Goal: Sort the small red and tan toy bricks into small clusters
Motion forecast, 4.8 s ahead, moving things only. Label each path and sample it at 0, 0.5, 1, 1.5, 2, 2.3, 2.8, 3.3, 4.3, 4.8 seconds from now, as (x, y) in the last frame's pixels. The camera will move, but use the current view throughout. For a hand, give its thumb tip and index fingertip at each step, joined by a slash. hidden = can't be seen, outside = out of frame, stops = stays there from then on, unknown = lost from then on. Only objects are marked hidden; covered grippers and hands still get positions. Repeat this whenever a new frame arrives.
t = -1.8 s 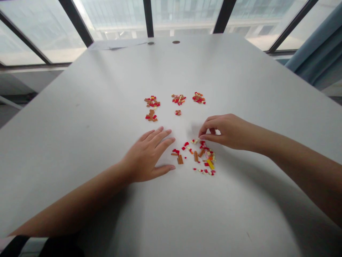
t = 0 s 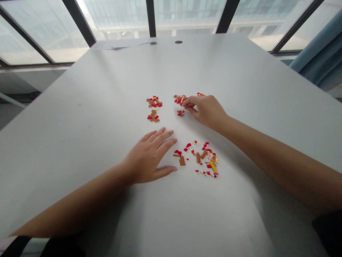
small cream brick: (192, 143) (192, 143) (192, 141) (189, 117) (184, 111) (185, 113) hidden hidden hidden hidden
small cream brick: hidden hidden hidden (197, 143) (197, 143) (197, 143) (197, 143) (196, 141) (184, 111) (185, 113)
right hand: (187, 107)/(181, 107) (191, 111)/(184, 110) (194, 140)/(194, 142) (190, 117)/(188, 119) (187, 110)/(182, 110) (188, 110)/(183, 109) (195, 122)/(192, 124) (198, 141)/(195, 144) (187, 113)/(183, 112) (188, 113)/(184, 112)

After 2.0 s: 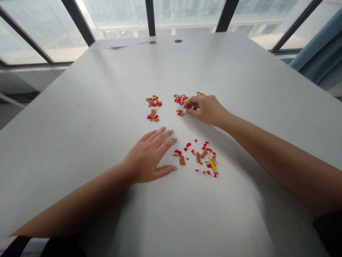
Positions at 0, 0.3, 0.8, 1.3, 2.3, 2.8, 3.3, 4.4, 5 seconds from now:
small cream brick: (197, 143) (197, 143) (197, 143) (196, 141) (184, 111) (185, 112) (183, 111) hidden hidden
small white brick: hidden hidden hidden hidden (192, 149) (192, 149) (192, 149) (192, 148) (183, 115)
right hand: (187, 110)/(182, 109) (188, 109)/(183, 108) (195, 121)/(192, 123) (198, 141)/(195, 144) (187, 112)/(183, 112) (188, 112)/(184, 112) (187, 111)/(182, 112) (194, 147)/(194, 150) (185, 116)/(182, 119)

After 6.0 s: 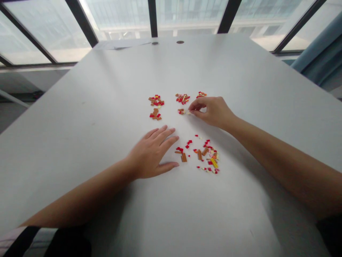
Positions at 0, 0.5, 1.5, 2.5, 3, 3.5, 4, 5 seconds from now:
small red brick: hidden hidden hidden hidden hidden hidden (196, 152) (189, 129)
left hand: (178, 165)/(178, 140) (176, 162)/(176, 138) (173, 156)/(176, 136) stops
right hand: (191, 112)/(187, 112) (197, 116)/(191, 112) (201, 142)/(191, 146) (204, 124)/(186, 123) (208, 116)/(188, 121) (206, 144)/(195, 152) (202, 142)/(193, 147) (199, 127)/(186, 125)

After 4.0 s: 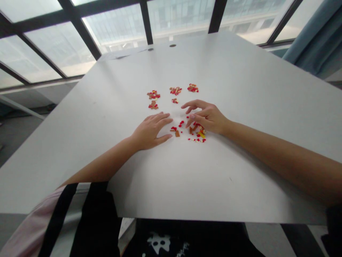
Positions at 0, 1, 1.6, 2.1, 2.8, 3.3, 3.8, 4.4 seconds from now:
small red brick: (186, 126) (182, 113) (177, 105) (177, 102) (178, 101) hidden hidden hidden
left hand: (170, 135)/(172, 121) (170, 135)/(173, 121) (170, 135)/(172, 121) (171, 135)/(173, 121) (169, 135)/(172, 125) (169, 134)/(171, 124) (170, 135)/(173, 130) (170, 137)/(177, 127)
right hand: (189, 117)/(186, 126) (188, 108)/(181, 112) (182, 108)/(179, 105) (181, 98)/(177, 99) (188, 122)/(181, 126) (190, 124)/(180, 127) (193, 118)/(182, 124) (195, 114)/(183, 122)

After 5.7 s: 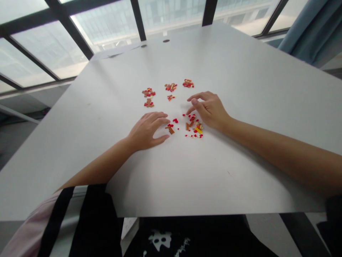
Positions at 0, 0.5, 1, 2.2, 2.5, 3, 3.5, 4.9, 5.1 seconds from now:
right hand: (192, 101)/(186, 113) (192, 102)/(185, 113) (194, 98)/(186, 114) (197, 95)/(190, 111) (194, 96)/(189, 112) (190, 102)/(191, 115) (193, 104)/(191, 114) (192, 94)/(183, 104) (200, 103)/(190, 115)

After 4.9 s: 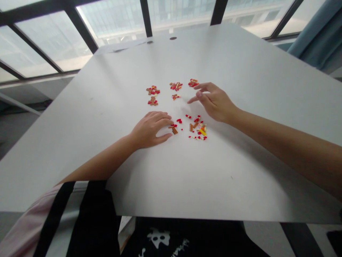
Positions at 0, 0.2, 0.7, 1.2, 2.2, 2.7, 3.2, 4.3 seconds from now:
right hand: (199, 94)/(188, 104) (207, 104)/(195, 115) (200, 107)/(193, 116) (199, 112)/(194, 119) (194, 109)/(191, 111) (197, 108)/(193, 113) (181, 99)/(179, 99) (208, 110)/(198, 114)

